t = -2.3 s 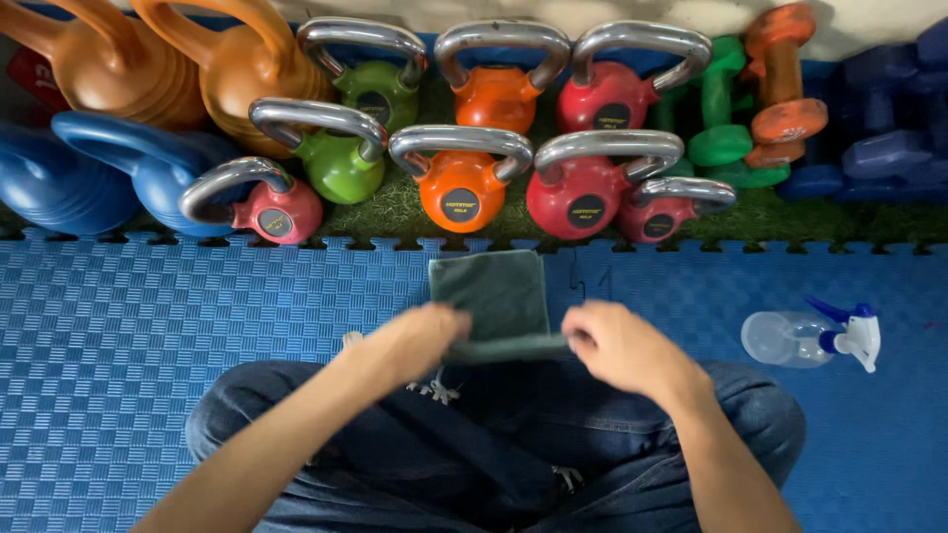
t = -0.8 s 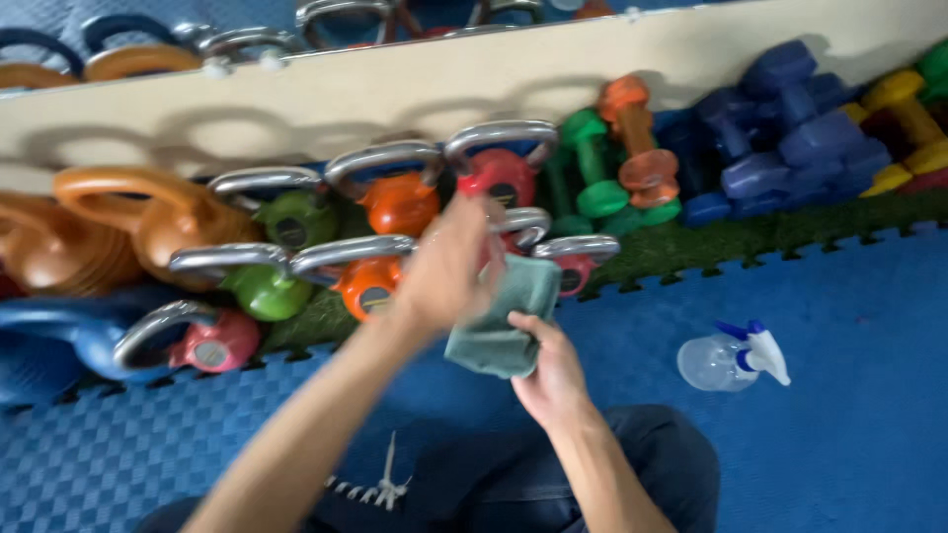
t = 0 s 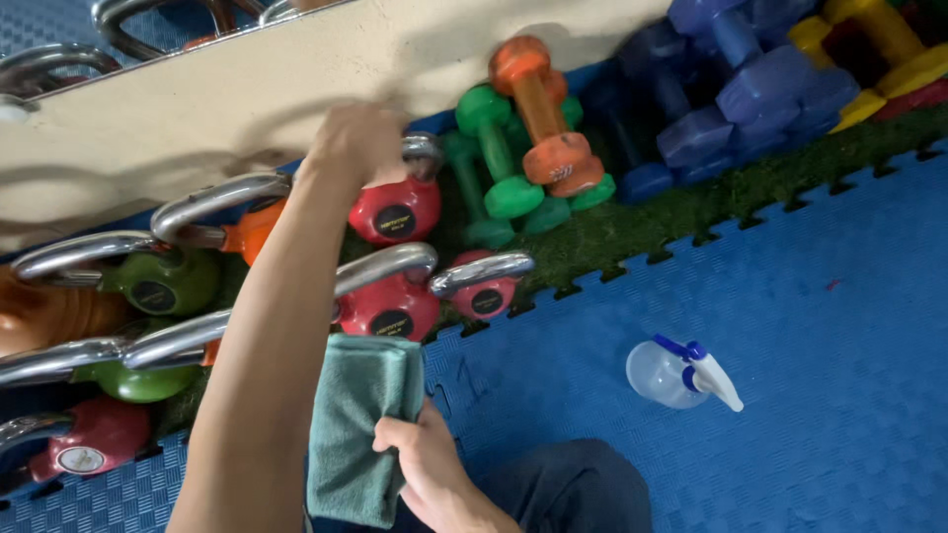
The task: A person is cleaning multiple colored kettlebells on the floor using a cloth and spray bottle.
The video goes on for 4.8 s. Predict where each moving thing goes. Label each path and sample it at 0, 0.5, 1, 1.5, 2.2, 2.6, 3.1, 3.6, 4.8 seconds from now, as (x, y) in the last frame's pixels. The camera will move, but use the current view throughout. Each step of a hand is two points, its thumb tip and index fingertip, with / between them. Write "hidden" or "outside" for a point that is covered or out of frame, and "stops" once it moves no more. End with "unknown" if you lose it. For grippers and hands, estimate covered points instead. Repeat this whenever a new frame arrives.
green cloth: (363, 426) (386, 402) (373, 386) (355, 418) (274, 388) (317, 298) (358, 417) (335, 425) (335, 425)
red kettlebell with chrome handle: (391, 198) (387, 206) (392, 192) (392, 192) (392, 192) (392, 192) (378, 196) (354, 210) (424, 407)
left hand: (423, 178)/(399, 159) (385, 182)/(378, 181) (398, 178)/(375, 124) (438, 450)/(432, 433) (382, 406)/(382, 395) (410, 314)/(394, 299) (410, 434)/(403, 427) (375, 399)/(368, 392) (225, 410)/(259, 383)
right hand: (376, 449)/(377, 411) (400, 411)/(407, 385) (416, 414)/(408, 384) (358, 345)/(381, 330) (364, 226)/(323, 160) (354, 231)/(330, 162) (329, 197)/(352, 181) (318, 217)/(328, 195) (363, 521)/(411, 449)

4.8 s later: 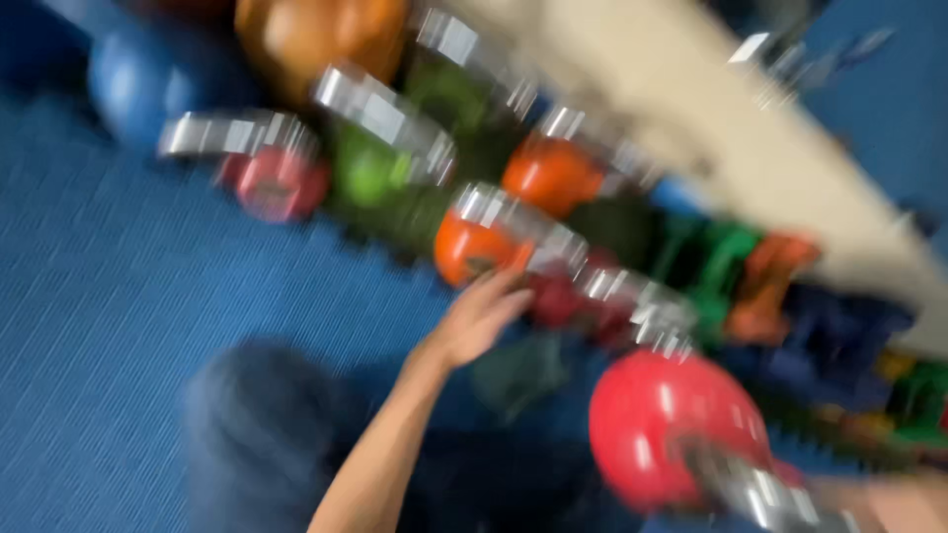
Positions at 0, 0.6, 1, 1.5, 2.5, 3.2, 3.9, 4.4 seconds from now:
green cloth: (518, 375) (518, 375) (518, 375) (528, 349) (463, 364) (464, 357) (477, 317) (438, 380)
red kettlebell with chrome handle: (686, 440) (471, 375) (456, 369) (479, 382) (421, 407) (440, 342) (416, 312) (420, 325)
left hand: (530, 301)/(533, 285) (492, 350)/(490, 330) (478, 330)/(458, 329) (437, 377)/(428, 299) (414, 494)/(415, 488) (481, 360)/(469, 331) (399, 300)/(389, 296) (399, 312)/(389, 300)
right hand: (712, 525)/(735, 495) (468, 403)/(494, 413) (453, 373)/(456, 374) (499, 374)/(534, 338) (445, 343)/(421, 318) (474, 372)/(483, 346) (491, 329)/(491, 310) (465, 397)/(483, 384)

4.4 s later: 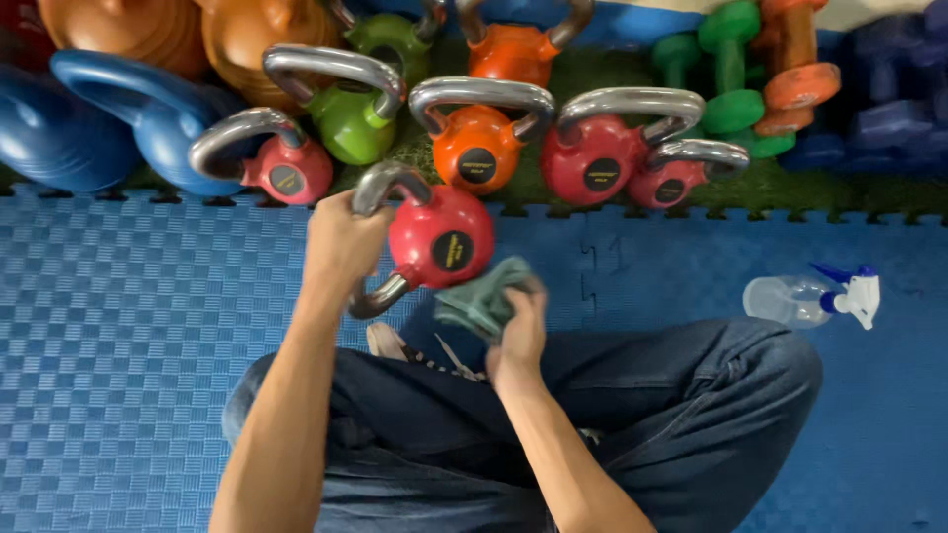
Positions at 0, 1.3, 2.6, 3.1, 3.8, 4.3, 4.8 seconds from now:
green cloth: (484, 301) (561, 299) stops
red kettlebell with chrome handle: (428, 237) (488, 251) (471, 267) (478, 264) (474, 270) (478, 260) (482, 267)
red kettlebell with chrome handle: (597, 150) (606, 125) (615, 127) (638, 98) (634, 78) (633, 93) (631, 76)
left hand: (397, 223)/(390, 224) (515, 303)/(510, 277) (512, 343)/(502, 322) (515, 336)/(512, 315) (523, 336)/(518, 328) (519, 335)/(520, 315) (524, 349)/(525, 322)
right hand: (509, 296)/(524, 284) (645, 38)/(681, 66) (660, 108)/(688, 75) (722, 33)/(755, 44) outside (651, 69)/(688, 61) outside

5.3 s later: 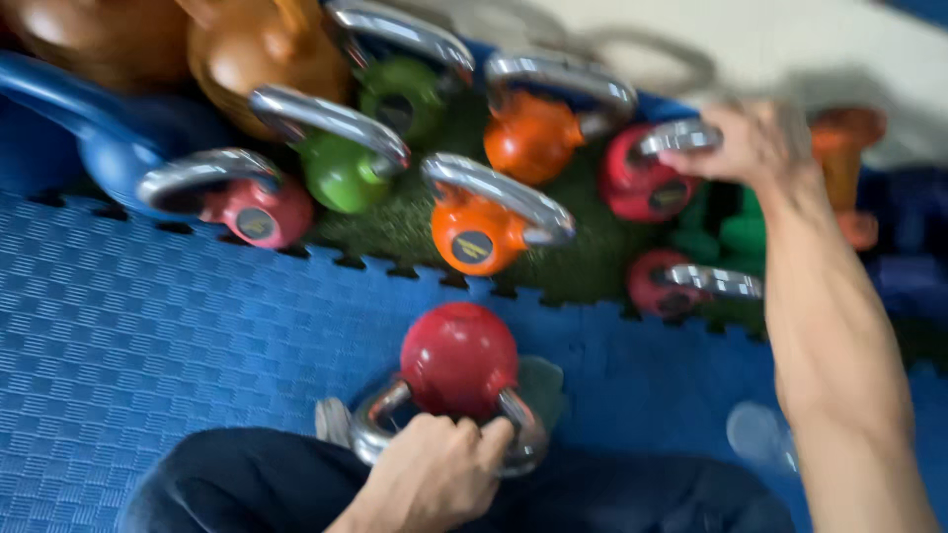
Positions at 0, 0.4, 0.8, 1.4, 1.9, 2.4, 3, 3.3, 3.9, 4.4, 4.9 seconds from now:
red kettlebell with chrome handle: (456, 372) (457, 376) (458, 365) (479, 364) (501, 364) (643, 271) (627, 266) (631, 269) (606, 258) (598, 265) (598, 265)
orange kettlebell with chrome handle: (483, 221) (483, 221) (483, 221) (483, 221) (483, 221) (483, 221) (483, 221) (483, 221) (487, 229) (479, 234) (464, 249)
left hand: (493, 466)/(495, 447) (489, 486)/(495, 449) (487, 458)/(491, 430) (383, 325)/(415, 335) (447, 355)/(458, 400) (606, 262)/(613, 295) (587, 200)/(602, 232) (701, 183)/(713, 152) (489, 234)/(498, 185) (486, 243)/(480, 212) (479, 331)/(457, 306)
right hand: (663, 164)/(711, 134) (666, 130)/(727, 126) (675, 124)/(705, 77) (588, 384)/(531, 366) (609, 358)/(568, 390) (764, 309)/(724, 316) (641, 261)/(673, 233) (653, 258)/(691, 247) (623, 234)/(681, 232) (605, 259)/(618, 237) (474, 330)/(488, 306)

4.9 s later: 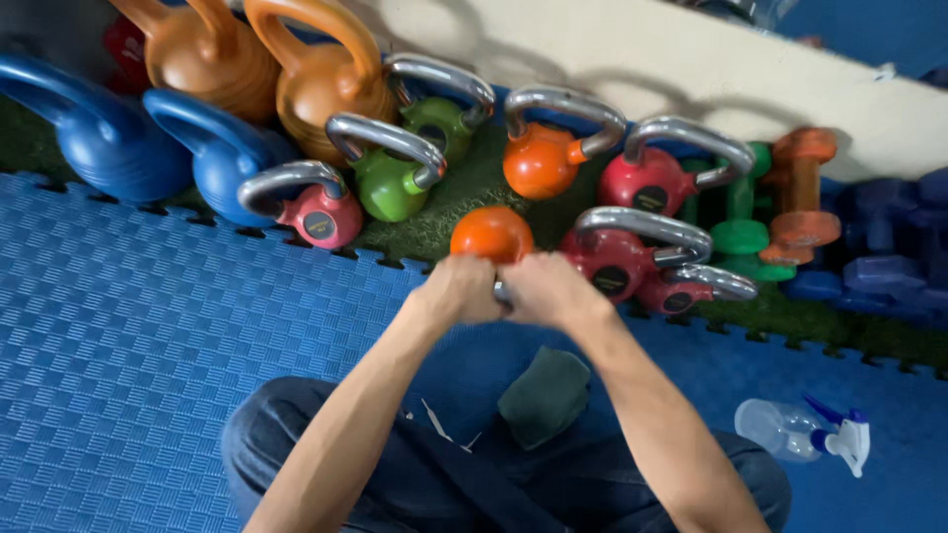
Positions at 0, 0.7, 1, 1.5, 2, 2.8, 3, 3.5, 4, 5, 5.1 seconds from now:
orange kettlebell with chrome handle: (492, 255) (436, 321) (406, 299) (418, 290) (410, 293) (426, 292) (429, 270) (434, 293) (433, 295) (470, 289) (473, 283)
orange kettlebell with chrome handle: (544, 151) (544, 151) (544, 151) (528, 183) (518, 238) (521, 368) (512, 389) (510, 401) (524, 413) (524, 405) (524, 405)
left hand: (506, 320)/(487, 301) (466, 380)/(448, 382) (412, 337)/(407, 354) (432, 320)/(429, 338) (393, 315)/(385, 346) (426, 294)/(414, 318) (460, 294)/(447, 302) (444, 312)/(420, 299) (414, 321)/(397, 326) (491, 254)/(494, 238) (483, 248)/(486, 253)
right hand: (502, 317)/(513, 299) (492, 372)/(469, 306) (543, 132)/(573, 65) (481, 232)/(496, 232) (499, 299)/(513, 290) (527, 484)/(518, 451) (514, 504)/(507, 488) (518, 528)/(495, 499) outside/(514, 516) (491, 323)/(512, 313) (451, 329)/(467, 320)

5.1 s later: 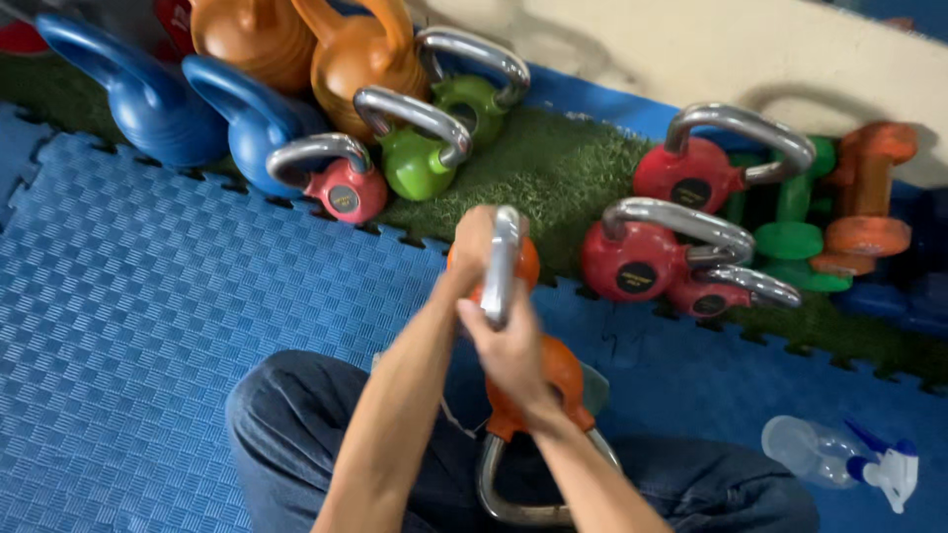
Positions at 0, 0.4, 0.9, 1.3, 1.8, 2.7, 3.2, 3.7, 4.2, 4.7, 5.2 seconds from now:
green cloth: (591, 391) (591, 391) (591, 391) (591, 391) (591, 391) (591, 391) (591, 391) (591, 391) (591, 391) (566, 394) (540, 398)
orange kettlebell with chrome handle: (496, 266) (493, 253) (461, 249) (538, 188) (575, 153) (585, 132) stops
orange kettlebell with chrome handle: (536, 403) (536, 403) (536, 403) (536, 403) (536, 403) (536, 403) (536, 403) (536, 403) (531, 397) (535, 361) (542, 325)
left hand: (511, 232)/(513, 237) (501, 259)/(451, 220) (432, 253)/(452, 245) (511, 214)/(519, 199) (546, 149)/(548, 154) (518, 252)/(514, 225) (476, 324)/(485, 304) (473, 341)/(478, 318) (536, 514)/(529, 507) (525, 444)/(520, 432) (570, 354)/(540, 333)
right hand: (469, 312)/(487, 304) (457, 275)/(466, 282) (430, 316)/(411, 286) (504, 252)/(491, 236) (590, 187)/(576, 170) (626, 104)/(650, 52) (754, 160)/(742, 113) (729, 151)/(748, 103) outside/(553, 496) (573, 445)/(581, 419) (539, 426)/(570, 366)

